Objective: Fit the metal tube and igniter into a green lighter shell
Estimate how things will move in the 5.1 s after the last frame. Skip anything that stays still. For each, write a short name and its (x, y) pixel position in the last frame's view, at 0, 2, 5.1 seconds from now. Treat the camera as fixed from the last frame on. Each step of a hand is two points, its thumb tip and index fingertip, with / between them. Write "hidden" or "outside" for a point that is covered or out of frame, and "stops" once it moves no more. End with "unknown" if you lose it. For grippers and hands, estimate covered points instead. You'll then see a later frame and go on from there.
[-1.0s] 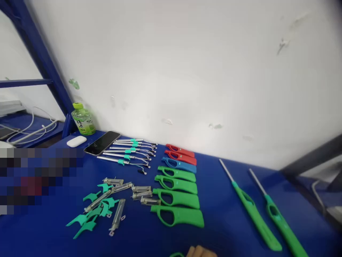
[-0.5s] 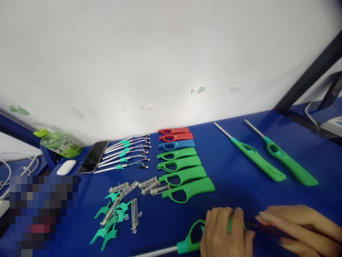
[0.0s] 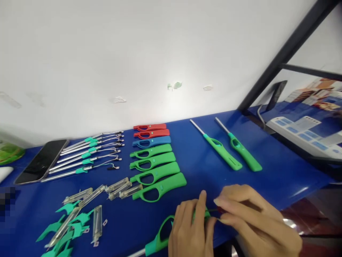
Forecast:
assembled green lighter: (167, 234) (216, 160) (215, 159)
small screwdriver: (220, 211) (206, 192) (206, 192)
green lighter shell base half: (162, 188) (162, 188) (175, 222)
left hand: (207, 215)/(205, 191) (135, 206)/(142, 189) outside/(131, 240)
right hand: (225, 232)/(214, 209) (216, 163)/(218, 159) (192, 224)/(182, 220)

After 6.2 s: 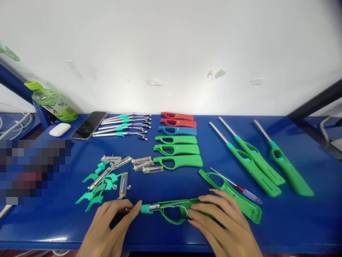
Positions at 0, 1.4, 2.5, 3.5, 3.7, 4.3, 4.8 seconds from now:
metal tube with wired igniter: (145, 208) (146, 210) (130, 210) (131, 207) stops
teal plastic trigger: hidden (96, 193) (176, 212) (182, 211) stops
left hand: (126, 220)/(141, 204) (107, 188)/(108, 179) (152, 221)/(169, 208) (158, 210)/(173, 209) (158, 209)/(174, 208) (159, 206)/(173, 208) (161, 206)/(176, 209)
right hand: (197, 218)/(190, 214) (199, 217)/(189, 211) (199, 213)/(191, 212) (199, 213)/(193, 215) (198, 214)/(194, 217) (195, 213)/(197, 215) (202, 208)/(201, 215)

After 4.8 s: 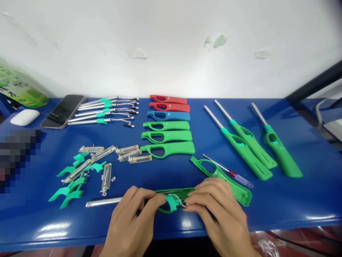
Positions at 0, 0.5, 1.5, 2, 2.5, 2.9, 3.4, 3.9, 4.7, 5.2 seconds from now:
metal tube with wired igniter: (114, 201) (116, 200) (114, 198) (114, 196) (115, 197) (115, 198) (116, 199) (136, 195) (134, 196) (133, 196)
left hand: (148, 197)/(164, 199) (149, 200)/(165, 202) (145, 198)/(163, 194) (149, 198)/(164, 192) (150, 198)/(164, 194) (152, 198)/(167, 195) (163, 204)/(169, 197) (132, 203)/(145, 195) (126, 202)/(148, 194) (126, 204)/(147, 194)
right hand: (191, 198)/(189, 206) (189, 199)/(188, 210) (186, 203)/(183, 203) (190, 201)/(183, 201) (192, 200)/(183, 201) (191, 201)/(183, 202) (189, 205)/(184, 204) (189, 208)/(183, 193) (188, 205)/(182, 194) (186, 205)/(181, 194)

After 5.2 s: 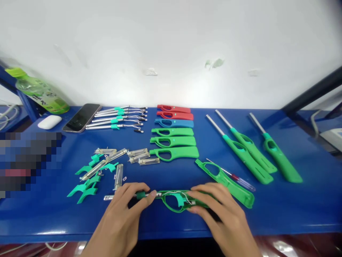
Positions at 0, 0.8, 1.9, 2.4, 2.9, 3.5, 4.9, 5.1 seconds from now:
green lighter shell cover half: (227, 182) (227, 182) (224, 184) (225, 186) (227, 187) (254, 228) stops
metal tube with wired igniter: (142, 195) (140, 197) (138, 201) (139, 204) stops
clear plastic gas tank: (119, 176) (119, 176) (119, 176) hidden hidden (162, 173) (176, 166) (175, 166)
left hand: (136, 201)/(156, 193) (140, 201)/(156, 192) (143, 201)/(153, 191) (136, 174)/(138, 165) (143, 164)/(140, 155) (135, 178)/(141, 165) (156, 168)/(157, 171) (163, 172)/(162, 176)
right hand: (192, 204)/(187, 194) (190, 205)/(187, 194) (244, 194)/(240, 185) (245, 196)/(241, 186) (243, 194)/(240, 188) (167, 200)/(157, 188) (184, 179)/(169, 173) (184, 179)/(168, 172)

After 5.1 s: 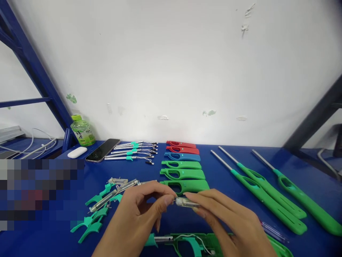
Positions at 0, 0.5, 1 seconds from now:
clear plastic gas tank: (187, 203) (186, 205) (185, 212)
left hand: (179, 193)/(177, 202) (182, 195)/(170, 201) (183, 199)/(155, 210)
right hand: (198, 209)/(183, 197) (206, 211)/(181, 198) (193, 230)/(177, 198)

